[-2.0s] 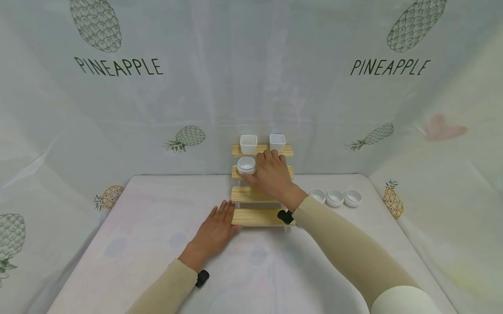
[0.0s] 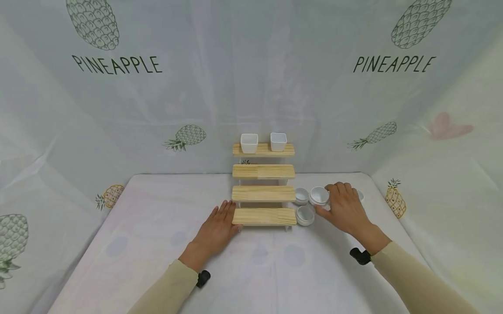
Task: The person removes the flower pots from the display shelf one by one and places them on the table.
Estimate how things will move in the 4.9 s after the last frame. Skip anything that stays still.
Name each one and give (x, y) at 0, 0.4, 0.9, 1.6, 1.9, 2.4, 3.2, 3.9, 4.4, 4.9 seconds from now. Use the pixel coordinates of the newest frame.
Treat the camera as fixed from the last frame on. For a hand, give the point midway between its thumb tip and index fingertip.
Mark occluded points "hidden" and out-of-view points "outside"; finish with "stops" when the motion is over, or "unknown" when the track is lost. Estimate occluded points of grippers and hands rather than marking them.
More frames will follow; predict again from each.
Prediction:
round white flower pot: (319, 197) (326, 209) (324, 214) stops
square bluish-white flower pot: (278, 141) (278, 141) (278, 141) (278, 141) (278, 141) (278, 141) (278, 141) (276, 143) (277, 146) (291, 159)
right hand: (326, 200) (333, 214) (331, 218) (331, 218) (330, 216) (317, 193) (289, 145) (285, 147) (286, 148) (299, 159)

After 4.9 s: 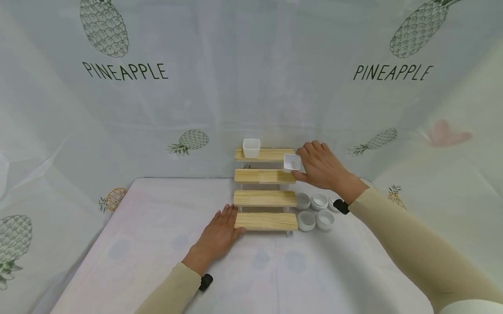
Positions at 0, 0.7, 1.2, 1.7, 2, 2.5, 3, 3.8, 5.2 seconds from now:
square bluish-white flower pot: (292, 163) (331, 196) (349, 214) (345, 220) stops
right hand: (300, 164) (339, 198) (357, 218) (354, 222) (353, 222) (353, 222) (352, 222) (341, 205) (255, 147)

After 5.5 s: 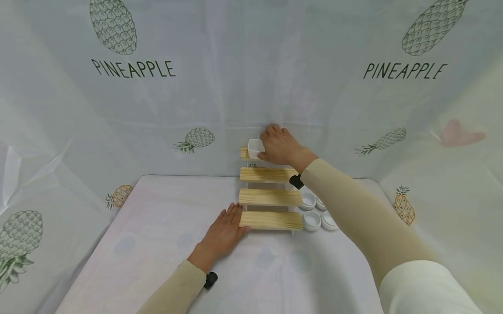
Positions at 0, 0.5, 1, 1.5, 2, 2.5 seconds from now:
square white flower pot: (255, 148) (266, 156) (308, 168) (358, 196) (375, 217) (367, 219)
right hand: (262, 148) (273, 156) (316, 169) (367, 200) (384, 220) (377, 222)

